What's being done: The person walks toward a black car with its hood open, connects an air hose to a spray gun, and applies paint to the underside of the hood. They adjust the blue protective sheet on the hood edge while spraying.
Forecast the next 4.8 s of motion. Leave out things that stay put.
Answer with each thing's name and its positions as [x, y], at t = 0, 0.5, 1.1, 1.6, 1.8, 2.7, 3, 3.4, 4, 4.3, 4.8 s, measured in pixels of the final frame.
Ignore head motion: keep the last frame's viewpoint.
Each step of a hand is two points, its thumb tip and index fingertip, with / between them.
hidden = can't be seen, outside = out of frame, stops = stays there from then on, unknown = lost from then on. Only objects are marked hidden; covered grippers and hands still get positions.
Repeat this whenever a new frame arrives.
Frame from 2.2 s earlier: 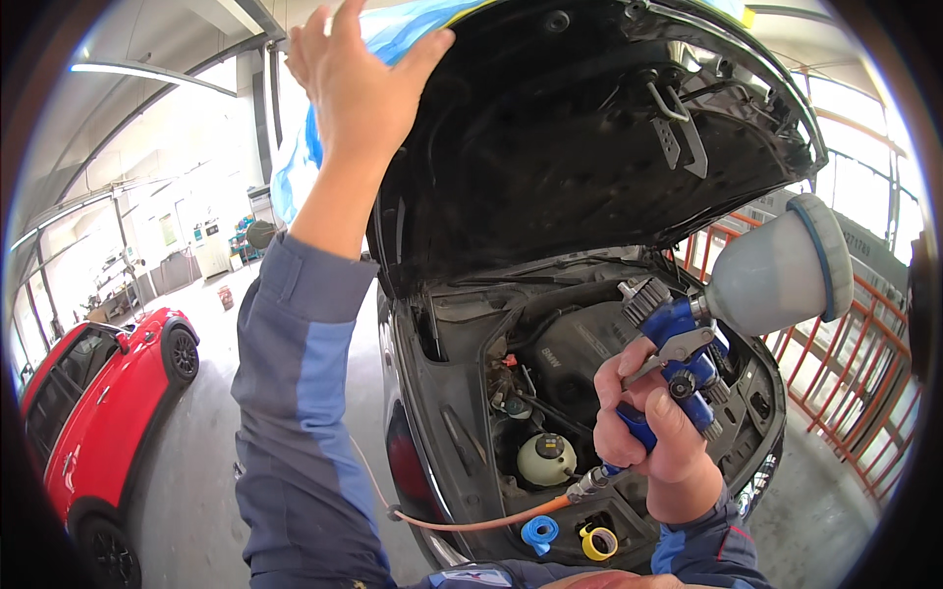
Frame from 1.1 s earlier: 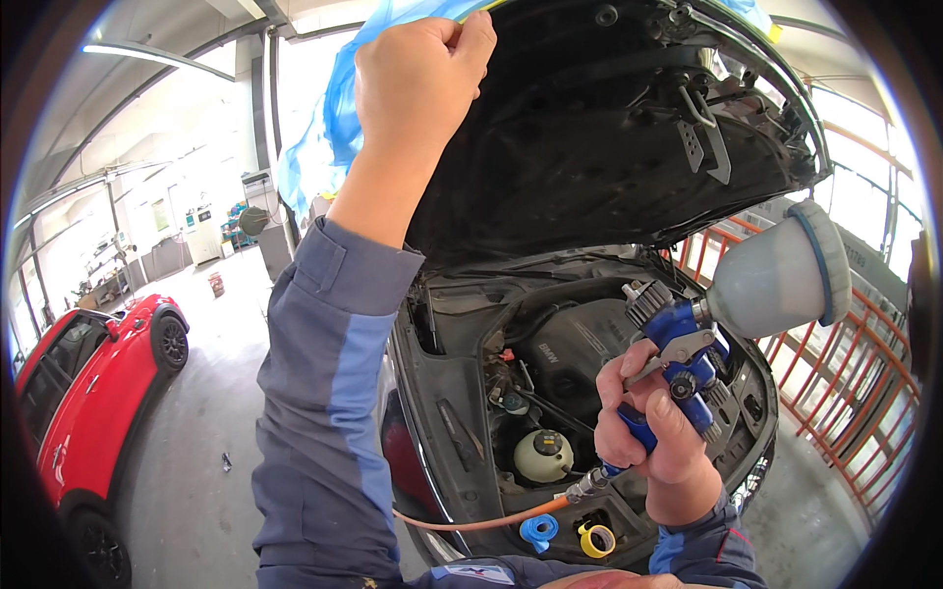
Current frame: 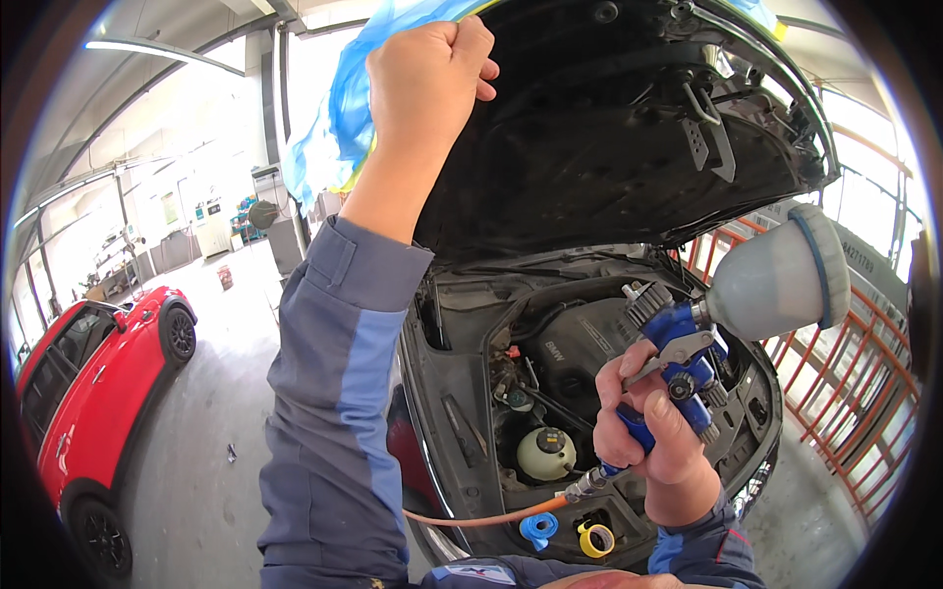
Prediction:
blue spray gun with gray paint cup: [679, 334] [675, 337] [664, 335] [669, 340] [663, 337] [649, 347] [661, 349] [640, 341] [662, 344] [721, 379] hidden
orange air hose: [501, 518] [494, 523] [487, 525] [490, 528] [486, 531] [470, 533] [481, 533] [474, 525] [489, 514] [546, 501] outside
blue plastic masking sheet with yellow tape: [348, 97] [339, 105] [345, 102] [337, 104] [344, 97] [344, 115] [351, 105] [333, 119] [365, 122] [365, 122] hidden
left hand: [477, 30]/[481, 65] [459, 37]/[470, 72] [469, 34]/[481, 72] [458, 42]/[465, 70] [478, 31]/[487, 69] [450, 127]/[442, 45] [445, 134]/[439, 95] [472, 39]/[451, 91] [437, 189]/[447, 197] [608, 446]/[616, 448] outside
right hand: [656, 398]/[626, 360] [651, 402]/[621, 362] [644, 401]/[610, 365] [641, 407]/[613, 368] [636, 409]/[611, 366] [635, 415]/[601, 379] [643, 413]/[612, 378] [620, 406]/[593, 369] [630, 398]/[615, 366] [670, 418]/[669, 397] outside

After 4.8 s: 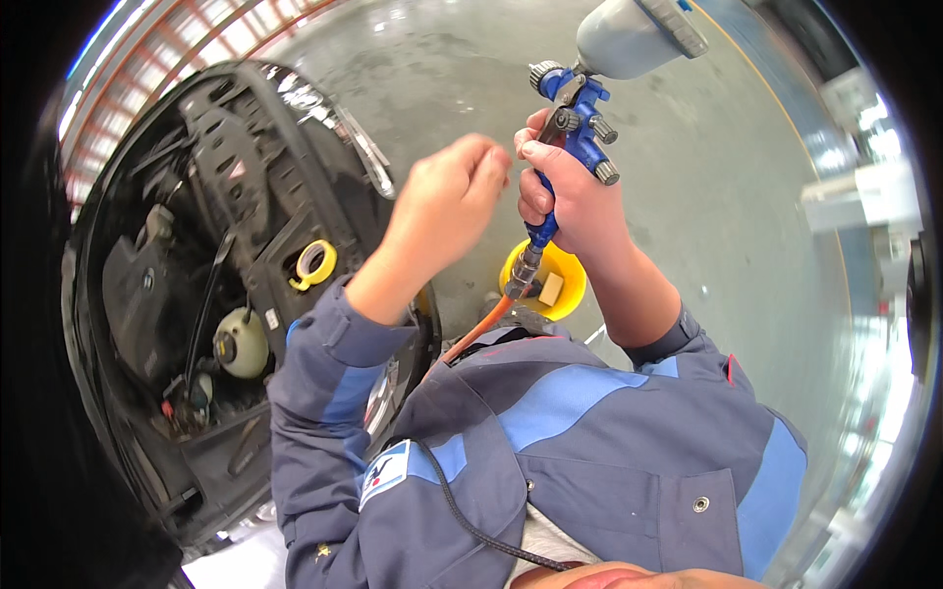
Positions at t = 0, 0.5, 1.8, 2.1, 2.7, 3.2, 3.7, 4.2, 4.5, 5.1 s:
blue spray gun with gray paint cup: [578, 97] [669, 210] [759, 309] [758, 311] [757, 322] [766, 332] [765, 334] [762, 335] [758, 331] [768, 238]
orange air hose: [474, 334] [600, 384] [669, 407] [667, 405] [661, 399] [680, 386] [678, 389] [669, 415] [660, 436] [630, 495]
left hand: [499, 168]/[497, 171] [683, 280]/[697, 269] [742, 357]/[746, 356] [740, 359]/[745, 359] [726, 398]/[739, 401] [695, 447]/[713, 447] [694, 454]/[708, 451] [696, 456]/[708, 455] [699, 442]/[711, 443] [659, 352]/[640, 302]
right hand: [526, 147]/[528, 126] [642, 248]/[646, 231] [705, 326]/[716, 309] [709, 328]/[719, 309] [737, 324]/[740, 321] [747, 328]/[743, 334] [746, 330]/[742, 336] [744, 333]/[741, 338] [735, 328]/[741, 324] [744, 287]/[725, 268]

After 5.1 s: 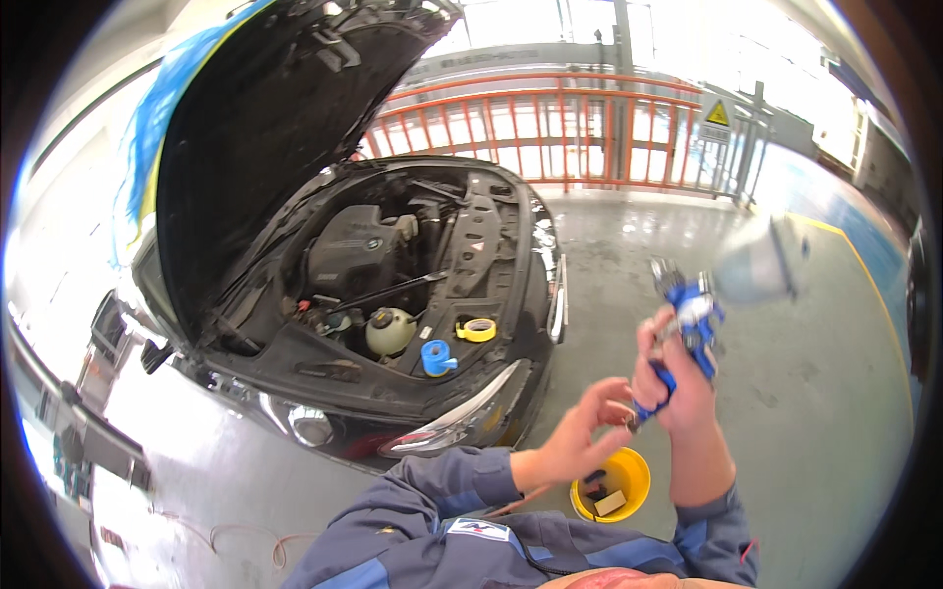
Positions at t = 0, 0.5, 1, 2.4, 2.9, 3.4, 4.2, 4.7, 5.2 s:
blue spray gun with gray paint cup: [693, 306] [425, 34] [374, 22] [334, 34] [334, 35] [338, 44] [349, 16] [365, 13] [374, 16]
orange air hose: [528, 498] [402, 326] [336, 248] [352, 206] [346, 197] [353, 291] [337, 233] stops
left hand: [627, 438]/[627, 383] [423, 389]/[423, 366] [335, 344]/[353, 345] [360, 76]/[363, 68] [350, 77]/[355, 49] [380, 411]/[379, 420] [343, 442]/[340, 453] [342, 449]/[341, 461] [346, 453]/[347, 465]
right hand: [671, 336]/[661, 322] [419, 61]/[391, 71] [359, 45]/[345, 46] [305, 99]/[318, 98] [311, 88]/[317, 85] [320, 86]/[316, 78] [331, 40]/[319, 46] [348, 31]/[336, 39] [360, 33]/[347, 39]

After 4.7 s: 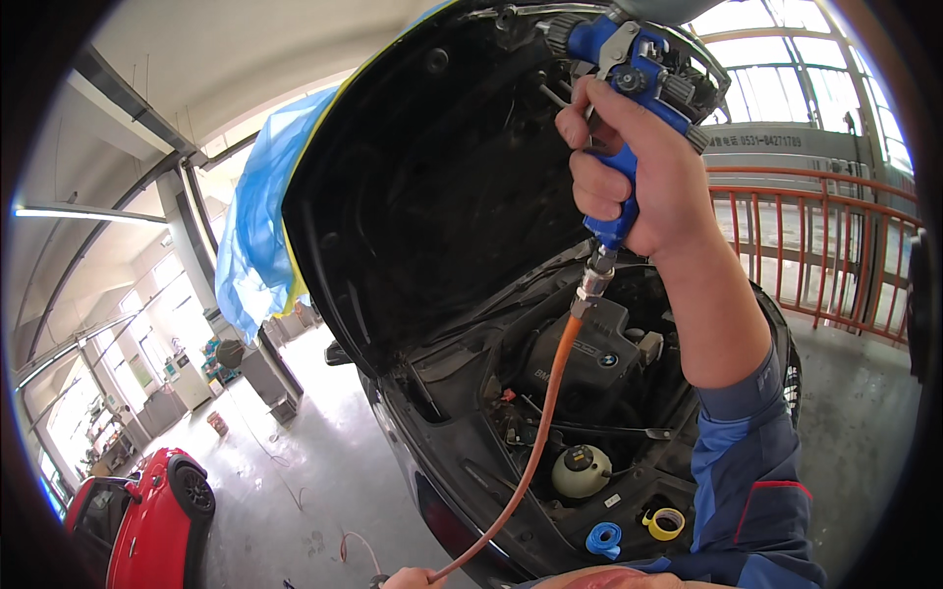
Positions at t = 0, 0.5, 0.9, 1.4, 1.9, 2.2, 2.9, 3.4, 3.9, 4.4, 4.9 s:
blue spray gun with gray paint cup: [623, 53] [643, 63] [617, 58] [643, 51] [599, 55] [628, 54] [609, 58] [636, 54] [644, 51] [616, 54] [662, 51]
orange air hose: [545, 424] [551, 424] [557, 429] [543, 412] [556, 432] [556, 425] [556, 431] [558, 425] [552, 422] [561, 432] [564, 419]
right hand: [595, 89]/[573, 103] [620, 97]/[595, 106] [597, 99]/[568, 108] [617, 82]/[595, 95] [577, 99]/[556, 117] [609, 91]/[584, 105] [587, 99]/[565, 113] [615, 93]/[595, 108] [612, 87]/[598, 104] [589, 97]/[571, 113] [636, 84]/[618, 98]

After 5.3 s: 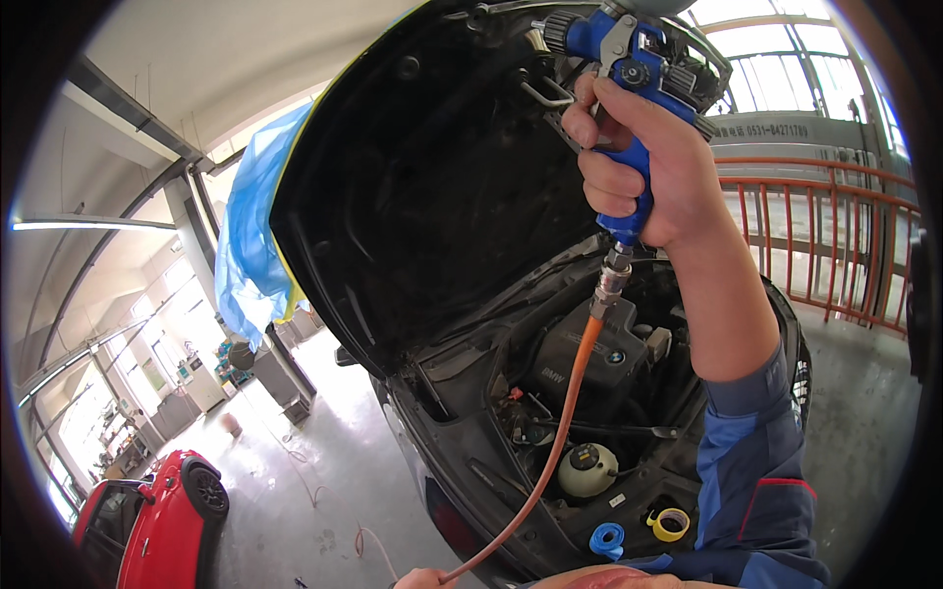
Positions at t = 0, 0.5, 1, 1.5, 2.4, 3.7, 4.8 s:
blue spray gun with gray paint cup: [623, 44] [644, 38] [632, 37] [653, 37] [627, 40] [607, 38] [654, 25]
right hand: [605, 85]/[585, 101] [616, 73]/[603, 87] [611, 78]/[592, 90] [630, 74]/[623, 90] [603, 88]/[587, 104] [586, 91]/[567, 107] [633, 70]/[612, 85]

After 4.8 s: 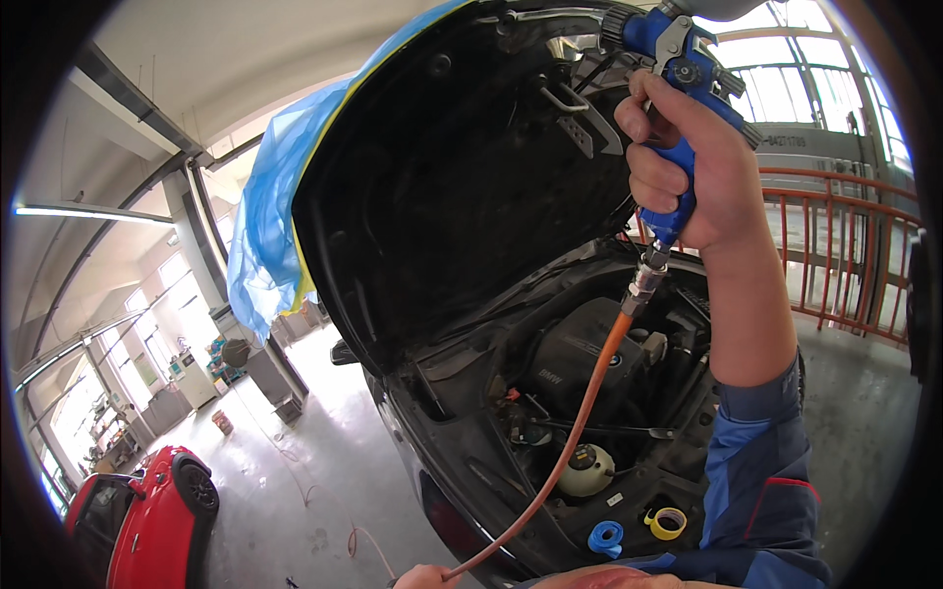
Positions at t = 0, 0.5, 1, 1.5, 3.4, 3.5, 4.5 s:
blue spray gun with gray paint cup: [673, 44] [587, 59] [621, 37] [518, 64] [470, 89] [469, 90] [446, 95]
orange air hose: [579, 424] [583, 442] [582, 439] [582, 452] [496, 476] [496, 475] [565, 468]
left hand: [456, 576]/[442, 584] [459, 572]/[447, 581] [462, 566]/[452, 573] [465, 563]/[456, 569] unknown
right hand: [652, 84]/[633, 96] [561, 126]/[573, 158] [606, 93]/[585, 116] [507, 140]/[529, 176] [469, 159]/[481, 186] [468, 161]/[479, 189] [443, 171]/[471, 208]

